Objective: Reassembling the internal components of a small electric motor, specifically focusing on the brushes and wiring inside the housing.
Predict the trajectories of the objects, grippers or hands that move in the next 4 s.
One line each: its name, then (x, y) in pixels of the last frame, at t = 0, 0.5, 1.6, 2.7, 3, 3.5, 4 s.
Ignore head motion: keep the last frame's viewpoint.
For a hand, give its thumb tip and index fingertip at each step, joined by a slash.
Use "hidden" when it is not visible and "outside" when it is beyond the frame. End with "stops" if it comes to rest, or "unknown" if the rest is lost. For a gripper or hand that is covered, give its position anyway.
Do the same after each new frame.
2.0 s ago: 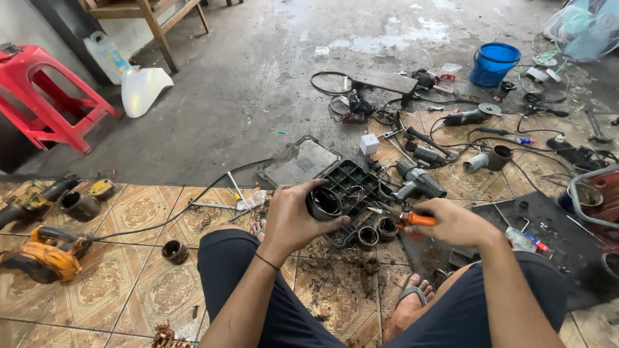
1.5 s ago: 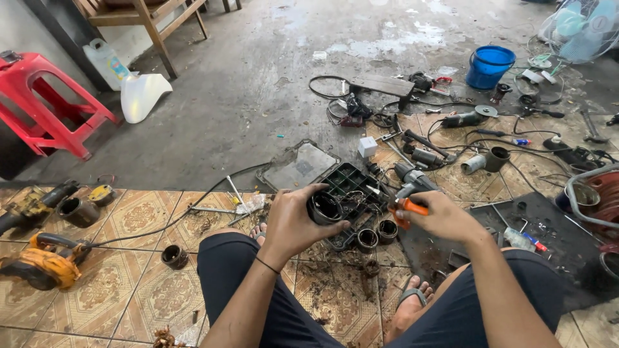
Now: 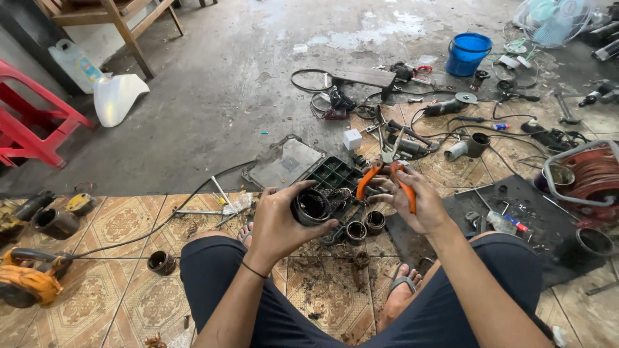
black cylindrical motor housing: (309, 207) (311, 209) (321, 209) (304, 210) (307, 213) (307, 216) (300, 221)
orange-handled needle-nose pliers: (386, 169) (369, 167) (433, 36) (374, 188) (372, 197) (363, 201) (352, 210)
left hand: (333, 228)/(314, 185) (333, 228)/(314, 186) (341, 229)/(322, 185) (330, 235)/(309, 180) (329, 239)/(314, 183) (327, 243)/(321, 191) (313, 252)/(317, 206)
right hand: (398, 173)/(382, 162) (364, 165)/(360, 174) (442, 21)/(426, 32) (378, 203)/(383, 196) (381, 214)/(382, 202) (377, 217)/(370, 200) (371, 218)/(362, 187)

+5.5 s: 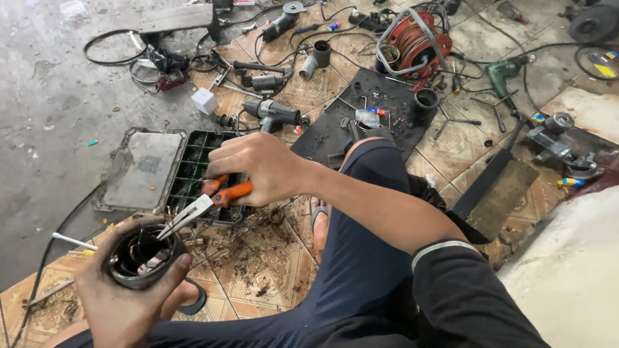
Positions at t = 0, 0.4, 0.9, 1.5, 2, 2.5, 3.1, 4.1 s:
black cylindrical motor housing: (142, 254) (147, 257) (178, 243) (201, 250) (220, 254) (229, 256) (229, 258) (201, 240)
orange-handled needle-nose pliers: (207, 202) (240, 164) (235, 190) (235, 216) (242, 224) (243, 235) (239, 248) (273, 188)
left hand: (187, 266)/(158, 224) (190, 261)/(149, 217) (192, 251)/(166, 212) (211, 261)/(194, 223) (229, 269)/(212, 225) (238, 272)/(230, 225) (241, 273)/(229, 226) (225, 245)/(194, 207)
right hand: (225, 195)/(219, 182) (264, 171)/(226, 154) (259, 190)/(218, 169) (262, 215)/(255, 204) (261, 219)/(271, 212) (272, 231)/(275, 223) (264, 239)/(275, 234) (300, 180)/(282, 163)

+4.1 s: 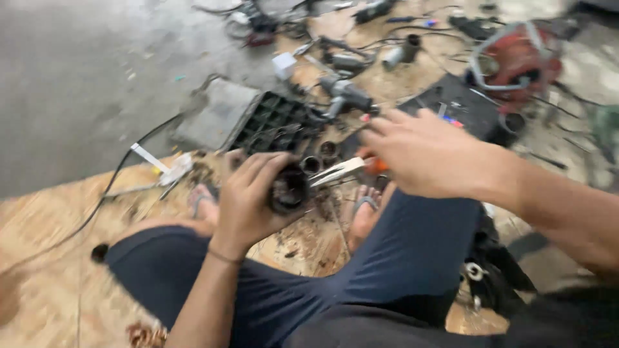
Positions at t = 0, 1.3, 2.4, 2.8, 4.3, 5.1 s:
black cylindrical motor housing: (288, 189) (297, 186) (291, 180) (281, 175) (308, 203) (299, 197)
orange-handled needle-nose pliers: (360, 163) (311, 163) (326, 167) (378, 142) hidden hidden
left hand: (304, 201)/(293, 156) (307, 199)/(296, 155) (311, 190)/(296, 146) (307, 191)/(289, 146) (336, 228)/(319, 173) (328, 225)/(307, 165)
right hand: (392, 164)/(376, 142) (346, 163)/(352, 168) (355, 158)/(364, 146) (421, 145)/(409, 129) (356, 190)/(338, 172) (355, 205)/(338, 187)

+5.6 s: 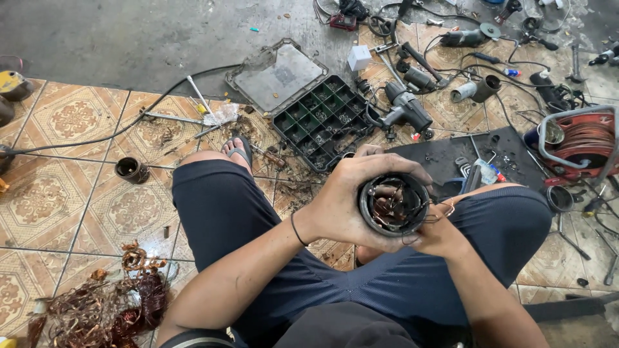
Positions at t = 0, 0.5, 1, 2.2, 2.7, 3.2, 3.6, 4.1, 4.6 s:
black cylindrical motor housing: (394, 204) (383, 189) (352, 137) (335, 124) (337, 115) (351, 130) (352, 136) (348, 127) (346, 124)
orange-handled needle-nose pliers: hidden (411, 214) (371, 193) (369, 177) (364, 197) (382, 181) (378, 179) (374, 178) (366, 172)
left hand: (403, 240)/(422, 182) (401, 228)/(411, 162) (353, 114)/(364, 108) (340, 93)/(334, 104) (328, 89)/(341, 88) (352, 107)/(359, 111) (358, 113)/(359, 115) (354, 100)/(351, 110) (348, 102)/(343, 98)
right hand: (390, 229)/(380, 195) (393, 232)/(392, 219) (362, 198)/(380, 214) (359, 192)/(365, 199) (364, 213)/(363, 208) (375, 197)/(386, 201) (372, 190)/(380, 203) (367, 187)/(373, 199) (361, 185)/(364, 184)

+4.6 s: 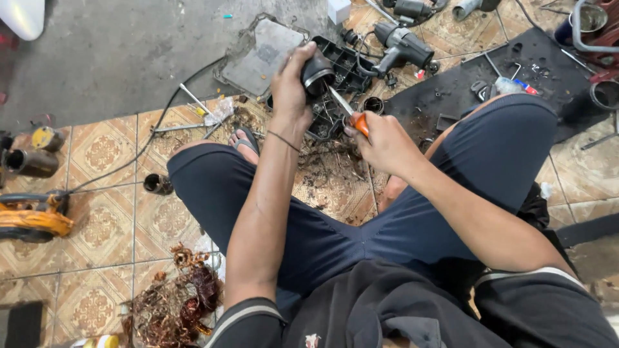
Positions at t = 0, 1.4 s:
orange-handled needle-nose pliers: (354, 117) (362, 127)
left hand: (308, 49)/(308, 46) (317, 64)/(325, 51)
right hand: (351, 132)/(356, 130) (365, 146)/(369, 145)

